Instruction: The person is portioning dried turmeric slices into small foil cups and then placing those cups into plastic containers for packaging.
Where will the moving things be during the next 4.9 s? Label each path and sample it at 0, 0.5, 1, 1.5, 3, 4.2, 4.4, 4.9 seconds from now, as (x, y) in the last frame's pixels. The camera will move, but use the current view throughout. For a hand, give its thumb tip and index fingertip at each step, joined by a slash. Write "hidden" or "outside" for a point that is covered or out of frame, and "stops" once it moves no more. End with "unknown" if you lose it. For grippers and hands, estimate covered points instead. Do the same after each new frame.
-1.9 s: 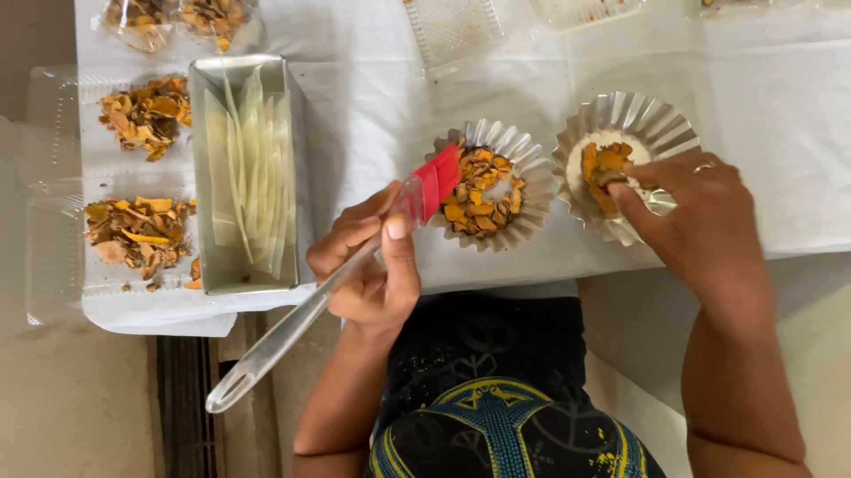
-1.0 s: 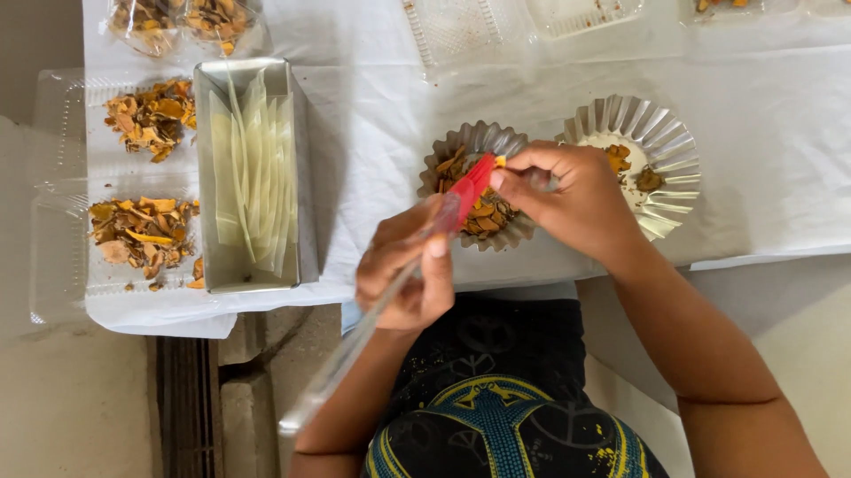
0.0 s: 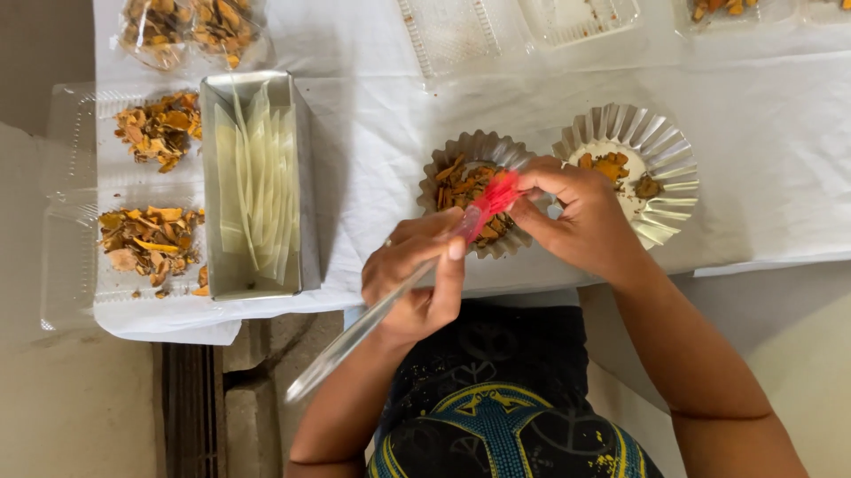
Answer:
red silicone brush with clear handle: (408, 283) (336, 277) (350, 281) (407, 292) (370, 286) (340, 288) (323, 302) (350, 293)
dried turmeric slice: (512, 195) (601, 170) hidden hidden hidden hidden hidden hidden
left hand: (464, 237)/(455, 239) (398, 232)/(376, 230) (408, 231)/(387, 236) (451, 242)/(440, 249) (424, 234)/(401, 242) (391, 240)/(370, 237) (377, 247)/(359, 242) (412, 234)/(389, 243)
right hand: (500, 202)/(501, 200) (599, 184)/(616, 173) (484, 227)/(495, 232) (505, 187)/(499, 187) (485, 211)/(487, 210) (600, 194)/(615, 181) (480, 199)/(484, 190) (486, 209)/(481, 202)

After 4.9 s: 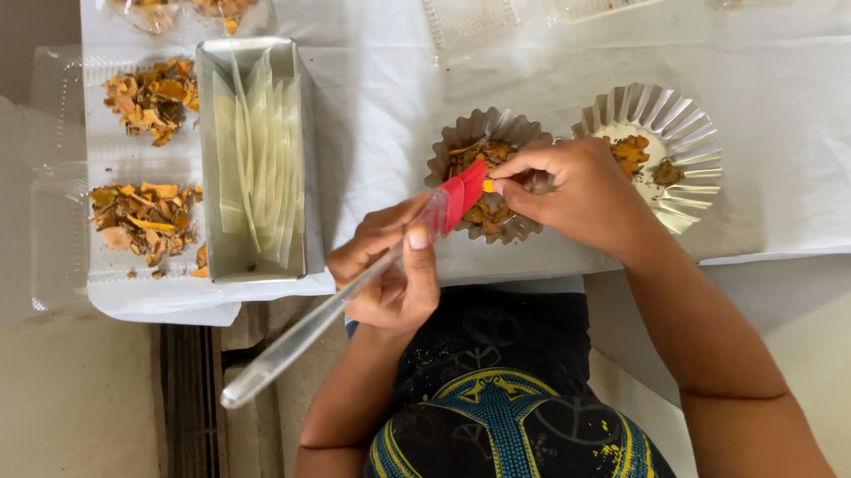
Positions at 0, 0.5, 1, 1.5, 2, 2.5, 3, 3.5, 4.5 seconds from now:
red silicone brush with clear handle: (364, 279) (451, 290) (388, 261) (348, 281) (346, 312) (438, 299) (388, 277) (367, 315) (408, 281)
dried turmeric slice: (489, 186) (527, 162) (539, 163) hidden hidden hidden hidden hidden hidden
dried turmeric slice: hidden hidden hidden hidden hidden (519, 155) (623, 182) hidden hidden
left hand: (430, 219)/(406, 227) (497, 244)/(490, 249) (449, 214)/(433, 222) (396, 238)/(395, 237) (378, 276)/(347, 276) (482, 239)/(480, 241) (442, 225)/(417, 229) (410, 270)/(381, 267) (463, 221)/(459, 223)
right hand: (503, 194)/(498, 186) (537, 179)/(533, 164) (543, 166)/(541, 157) (574, 180)/(576, 151) (462, 178)/(463, 178) (533, 163)/(536, 152) (655, 178)/(656, 183) (530, 170)/(530, 174) (561, 168)/(561, 145)

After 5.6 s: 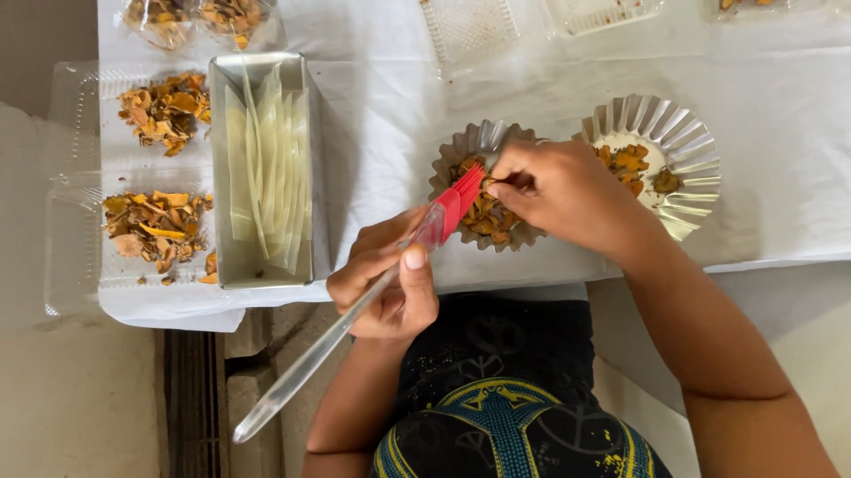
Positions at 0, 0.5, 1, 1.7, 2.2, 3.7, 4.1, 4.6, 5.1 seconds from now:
red silicone brush with clear handle: (366, 299) (434, 308) (406, 321) (375, 308) (434, 313) (383, 307) (409, 307) (423, 285) (378, 287)
dried turmeric slice: (489, 185) (522, 169) (630, 209) (630, 209) hidden hidden hidden hidden hidden
dried turmeric slice: hidden hidden hidden (484, 190) (517, 168) hidden hidden hidden hidden
dried turmeric slice: hidden hidden hidden hidden hidden hidden (513, 175) (535, 169) hidden
left hand: (425, 239)/(403, 251) (484, 250)/(484, 250) (442, 289)/(412, 292) (423, 256)/(403, 262) (487, 256)/(480, 256) (425, 270)/(404, 262) (466, 249)/(447, 252) (477, 222)/(469, 229) (428, 240)/(400, 236)
right hand: (499, 188)/(497, 180) (523, 186)/(524, 169) (636, 164)/(655, 143) (488, 185)/(480, 180) (530, 170)/(528, 156) (509, 189)/(506, 185) (526, 186)/(515, 165) (546, 179)/(541, 156) (512, 265)/(516, 226)

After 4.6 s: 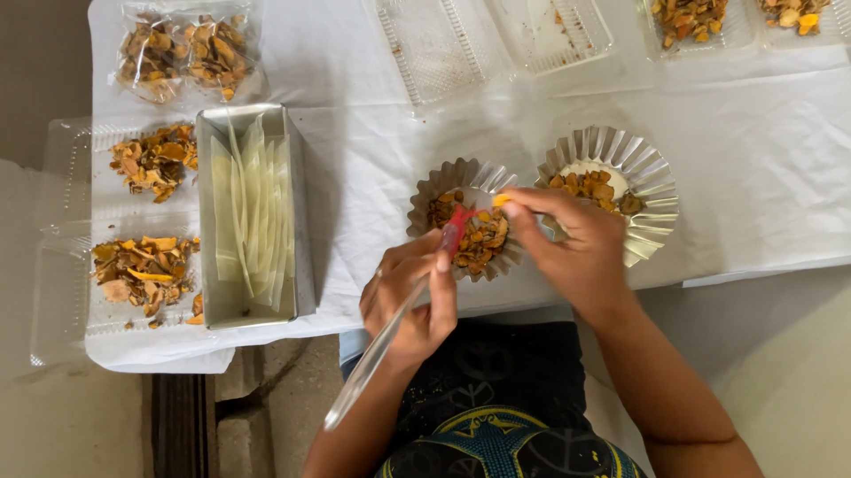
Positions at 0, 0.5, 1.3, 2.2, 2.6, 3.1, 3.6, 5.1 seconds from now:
red silicone brush with clear handle: (400, 316) (354, 320) (338, 322) (342, 315) (365, 321) (432, 305) (365, 313) (353, 315)
large dried turmeric slice: hidden hidden hidden (481, 216) (476, 214) (477, 186) hidden hidden
left hand: (448, 253)/(442, 260) (401, 272)/(373, 271) (384, 269)/(363, 279) (389, 266)/(370, 272) (421, 267)/(402, 273) (472, 267)/(466, 271) (415, 263)/(393, 262) (399, 267)/(385, 270)
right hand: (512, 209)/(505, 189) (488, 291)/(490, 254) (468, 255)/(465, 215) (495, 221)/(509, 207) (494, 217)/(498, 222) (496, 207)/(492, 205) (553, 222)/(563, 205) (613, 220)/(631, 207)

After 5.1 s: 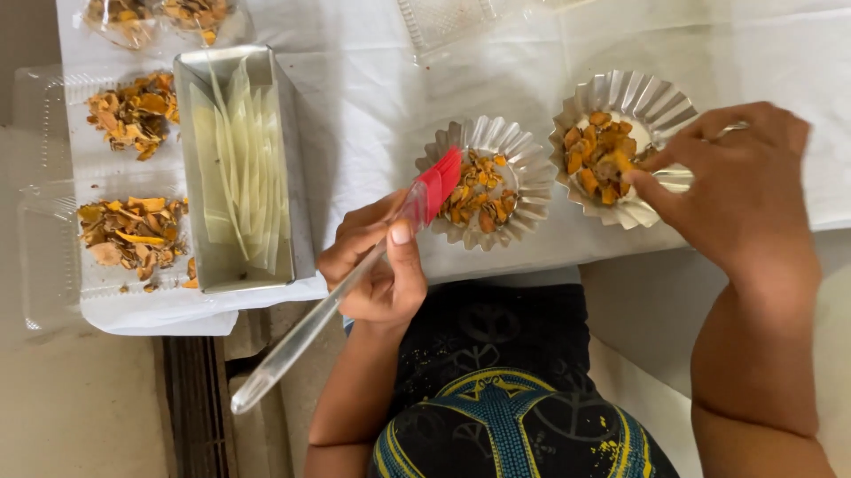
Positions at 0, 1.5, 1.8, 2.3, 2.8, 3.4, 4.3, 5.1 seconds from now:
red silicone brush with clear handle: (354, 276) (366, 271) (346, 256) (351, 267) (354, 268) (379, 262) (322, 260) (307, 275)
small bunch of dried turmeric slices: hidden (569, 155) (644, 165) hidden hidden hidden hidden hidden
left hand: (403, 225)/(388, 228) (420, 221)/(410, 222) (403, 210)/(380, 208) (403, 220)/(384, 227) (410, 220)/(391, 229) (434, 216)/(424, 219) (381, 214)/(353, 216) (364, 222)/(343, 232)
right hand: (633, 177)/(653, 163) (582, 160)/(580, 138) (627, 156)/(626, 158) (481, 203)/(487, 201) (508, 183)/(496, 170) (516, 170)/(514, 156) (584, 166)/(578, 135) (485, 254)/(486, 220)

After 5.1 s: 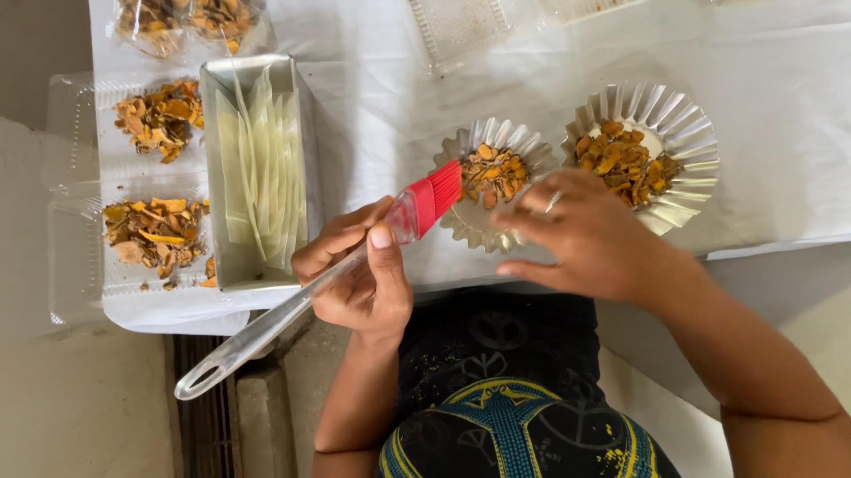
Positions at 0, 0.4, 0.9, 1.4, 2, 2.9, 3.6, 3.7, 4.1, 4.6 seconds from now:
red silicone brush with clear handle: (326, 276) (325, 282) (331, 278) (354, 270) (372, 276) (346, 257) (341, 262) (341, 262) (341, 264) (370, 279)
small bunch of dried turmeric slices: hidden hidden (483, 197) (492, 175) (542, 155) hidden hidden hidden hidden hidden
small bunch of dried turmeric slices: hidden hidden hidden hidden hidden hidden (498, 193) (496, 193) (484, 199) (516, 156)
left hand: (381, 226)/(361, 235) (379, 230)/(359, 239) (384, 229)/(364, 238) (410, 223)/(390, 232) (432, 224)/(422, 227) (396, 212)/(376, 218) (391, 217)/(371, 223) (391, 217)/(371, 223) (393, 217)/(370, 226) (426, 219)/(410, 228)
right hand: (497, 259)/(498, 226) (457, 210)/(462, 169) (494, 214)/(493, 180) (494, 190)/(486, 179) (551, 154)/(553, 135) (499, 209)/(488, 170) (515, 189)/(512, 189) (505, 206)/(505, 194) (491, 195)/(479, 195) (525, 161)/(519, 139)

